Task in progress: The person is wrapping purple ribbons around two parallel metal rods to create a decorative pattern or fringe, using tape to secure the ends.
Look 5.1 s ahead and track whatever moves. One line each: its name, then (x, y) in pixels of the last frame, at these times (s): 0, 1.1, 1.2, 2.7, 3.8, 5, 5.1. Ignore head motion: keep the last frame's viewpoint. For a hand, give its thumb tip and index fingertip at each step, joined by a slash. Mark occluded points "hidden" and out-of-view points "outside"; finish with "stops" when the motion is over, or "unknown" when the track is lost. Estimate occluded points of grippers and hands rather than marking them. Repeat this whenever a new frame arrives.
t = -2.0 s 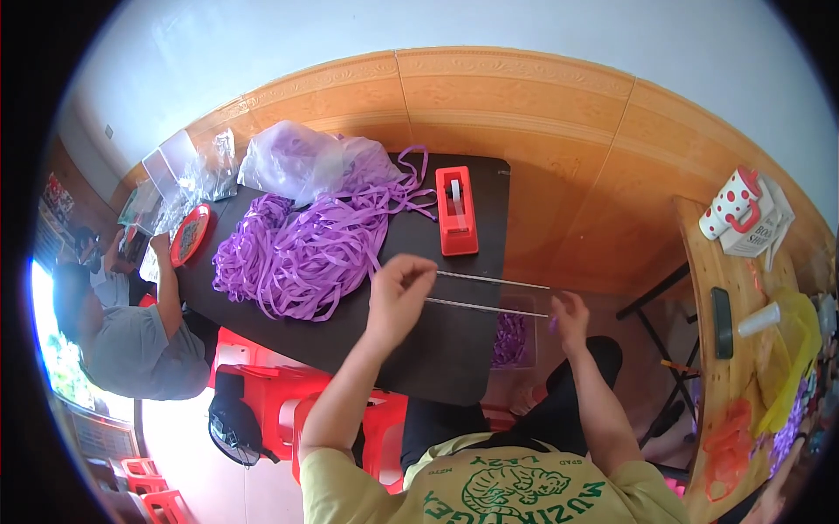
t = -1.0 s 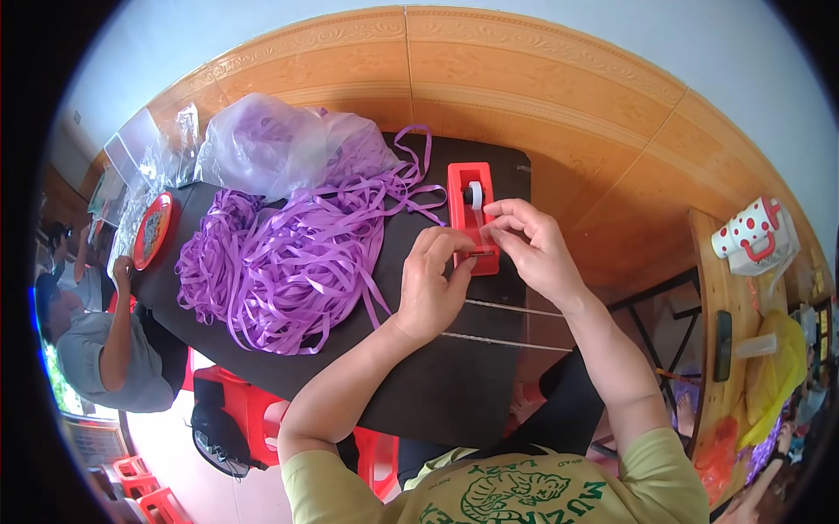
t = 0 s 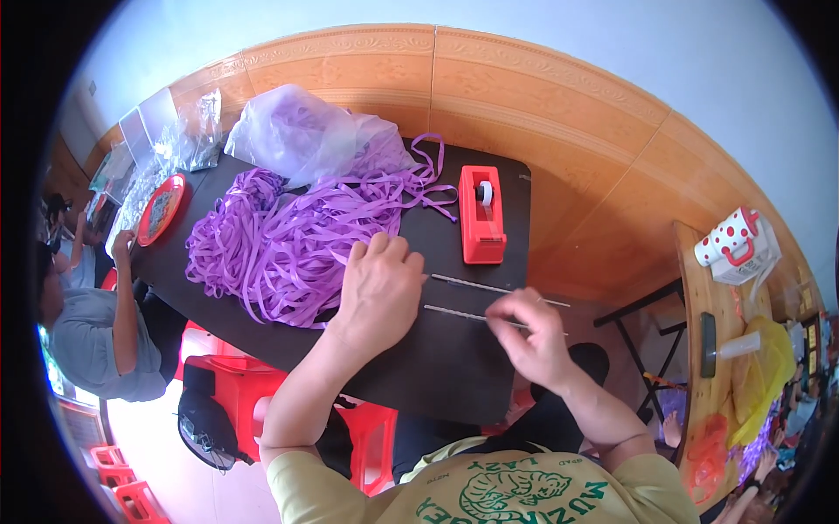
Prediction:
purple ribbon strip: hidden hidden hidden hidden (540, 360) (591, 407) (587, 403)
left hand: (426, 274)/(424, 259) (470, 193)/(476, 182) (471, 193)/(477, 181) (328, 239)/(329, 234) (528, 399)/(561, 376) (469, 340)/(473, 311) (530, 375)/(538, 351)
right hand: (497, 318)/(497, 314) (469, 378)/(469, 372) (469, 378)/(469, 372) (477, 378)/(478, 377) (666, 377)/(646, 383) (582, 386)/(588, 381) (576, 392)/(584, 387)

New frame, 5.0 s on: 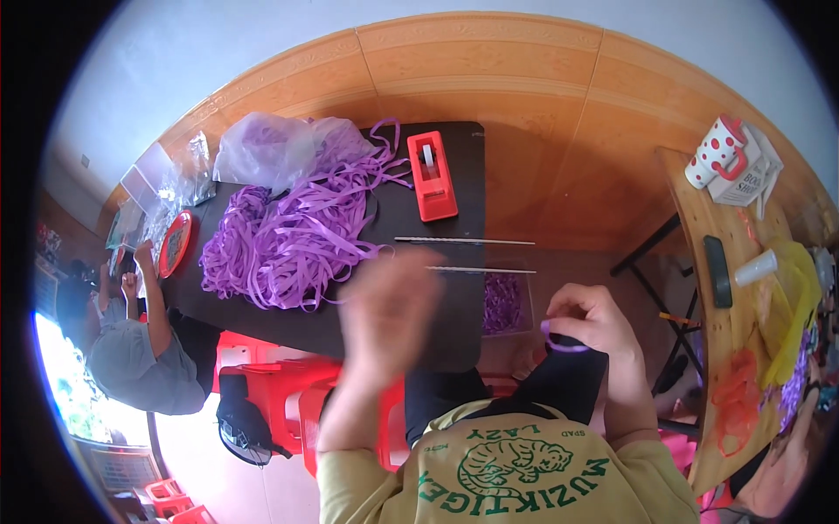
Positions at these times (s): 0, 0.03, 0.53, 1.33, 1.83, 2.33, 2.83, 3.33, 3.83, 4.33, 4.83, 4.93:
purple ribbon strip: (564, 346) (559, 342) (551, 342) (514, 254) (514, 260) (512, 286) (507, 288) (504, 285) stops
left hand: (400, 284)/(396, 257) (474, 314)/(476, 288) (543, 331)/(552, 325) (513, 270)/(514, 263) (513, 266)/(507, 251) (512, 264)/(512, 260) (511, 264)/(511, 259) (504, 313)/(504, 299) (503, 326)/(503, 321) (505, 332)/(506, 334) stops
right hand: (549, 324)/(556, 318) (544, 331)/(552, 324) (564, 314)/(561, 305) (506, 236)/(504, 227) (514, 255)/(512, 251) (515, 309)/(517, 303) (507, 331)/(508, 326) (504, 340)/(503, 333) (507, 338)/(506, 332) (506, 341)/(505, 335) (513, 333)/(511, 323) (510, 337)/(508, 329)

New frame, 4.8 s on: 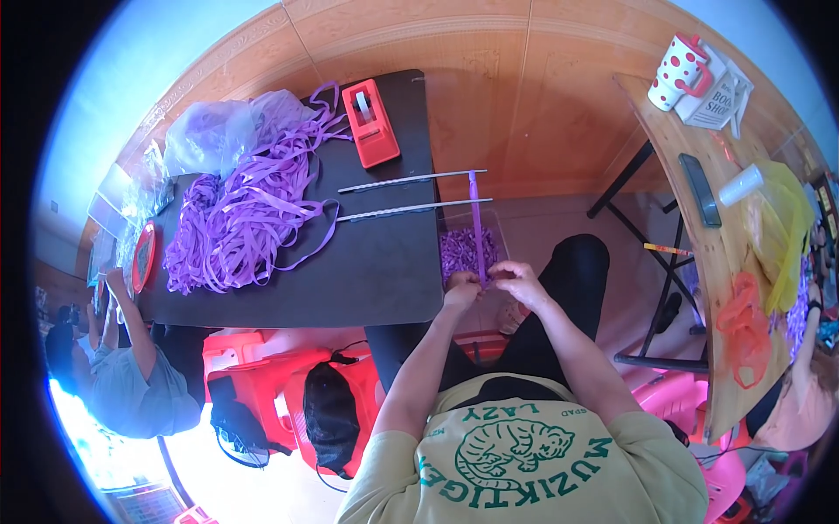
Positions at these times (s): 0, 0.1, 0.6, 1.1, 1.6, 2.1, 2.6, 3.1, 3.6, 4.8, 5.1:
purple ribbon strip: (477, 229) (481, 226) (474, 193) (479, 198) (485, 243) (484, 253) (482, 251) (485, 232) (482, 230) (487, 226) (481, 155)
left hand: (479, 284)/(482, 281) (481, 283)/(484, 281) (478, 285)/(480, 284) (482, 293)/(483, 290) (486, 325)/(489, 320) (493, 339)/(496, 335) (492, 342)/(495, 337) (474, 297)/(465, 275) (486, 251)/(495, 248) (474, 223)/(485, 209) (476, 194)/(478, 180)
right hand: (494, 281)/(491, 271) (492, 286)/(489, 278) (470, 216)/(471, 210) (476, 213)/(479, 212) (481, 235)/(481, 234) (482, 244)/(486, 243) (480, 249)/(479, 251) (489, 253)/(484, 258) (512, 259)/(509, 250) (489, 211)/(480, 197) (473, 109)/(474, 124)

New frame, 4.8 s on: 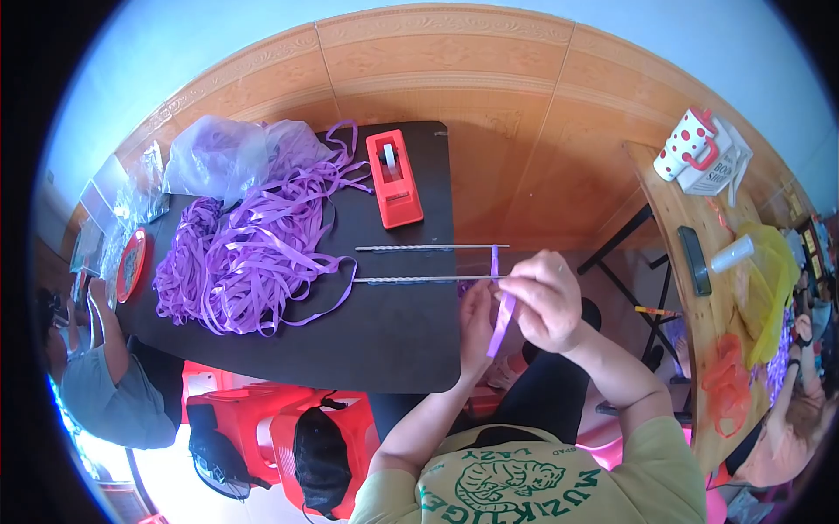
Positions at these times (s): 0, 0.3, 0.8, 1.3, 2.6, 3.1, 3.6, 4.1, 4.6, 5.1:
purple ribbon strip: (502, 301) (499, 228) (493, 248) (490, 263) (492, 295) (492, 298) (494, 294) (495, 293) (498, 291) (495, 243)
left hand: (484, 292)/(494, 278) (488, 263)/(489, 248) (489, 255)/(479, 232) (496, 253)/(498, 240) (492, 354)/(506, 354) (486, 356)/(499, 355) (474, 246)/(496, 235) (485, 254)/(498, 239) (482, 251)/(495, 241) (477, 256)/(483, 241)
right hand: (514, 295)/(510, 284) (502, 184)/(500, 199) (490, 210)/(484, 217) (492, 230)/(484, 235) (499, 327)/(492, 312) (493, 328)/(491, 314) (490, 334)/(491, 321) (491, 335)/(492, 322) (499, 320)/(500, 311) (485, 215)/(493, 223)

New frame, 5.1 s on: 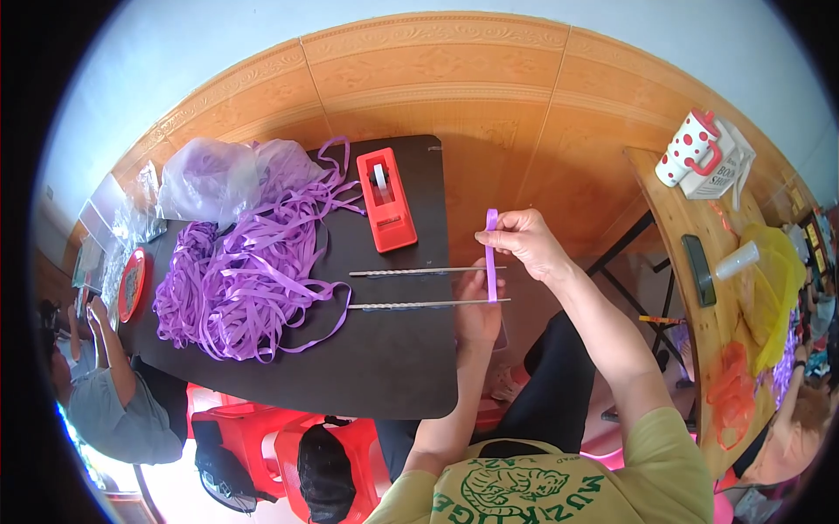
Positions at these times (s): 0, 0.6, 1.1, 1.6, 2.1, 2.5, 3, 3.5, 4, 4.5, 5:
purple ribbon strip: (492, 262) (488, 287) (484, 280) (486, 281) (487, 281) (487, 284) (489, 285) (495, 305) (499, 304) (497, 271) hidden
piece of clear tape: hidden hidden hidden hidden hidden hidden hidden hidden (384, 192) (398, 224) (399, 218)
left hand: (474, 276)/(480, 260) (488, 277)/(487, 260) (485, 292)/(486, 273) (484, 302)/(486, 280) (488, 303)/(486, 299) (486, 308)/(485, 302) (467, 310)/(488, 304) (465, 306)/(500, 298) (469, 305)/(504, 297) (470, 308)/(493, 289) (473, 310)/(494, 288)
right hand: (480, 236)/(489, 243) (487, 267)/(486, 270) (508, 306)/(502, 311) (519, 324)/(517, 329) (518, 332)/(516, 335) (512, 334)/(511, 337) (537, 310)/(535, 313) (414, 208)/(412, 215) (387, 192)/(389, 199) (401, 225)/(403, 235) (403, 219)/(408, 233)

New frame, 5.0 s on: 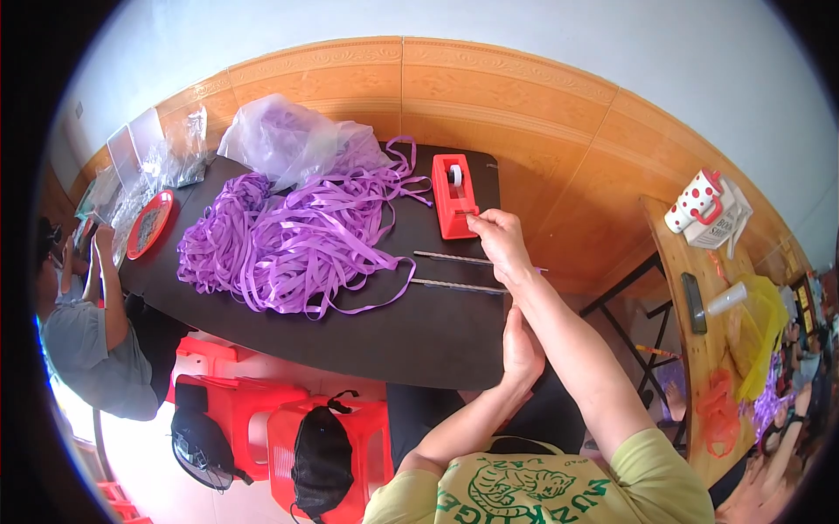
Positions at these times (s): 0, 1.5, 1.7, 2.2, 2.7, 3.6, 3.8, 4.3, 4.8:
purple ribbon strip: hidden (537, 275) (538, 278) (534, 283) (530, 291) stops
piece of clear tape: (465, 214) (462, 212) (467, 226) (544, 262) (528, 273) (528, 279) (530, 280) hidden hidden
left hand: (514, 305)/(531, 290) (516, 299)/(535, 295) (518, 301)/(536, 296) (509, 294)/(531, 299) (503, 285)/(521, 299) (523, 279)/(523, 292) stops
right hand: (470, 216)/(470, 228) (464, 220)/(467, 229) (468, 228)/(470, 237) (550, 250)/(549, 271) (531, 266)/(523, 282) (523, 263)/(532, 284) (529, 260)/(541, 289) (554, 262)/(550, 284) (536, 285)/(531, 288)

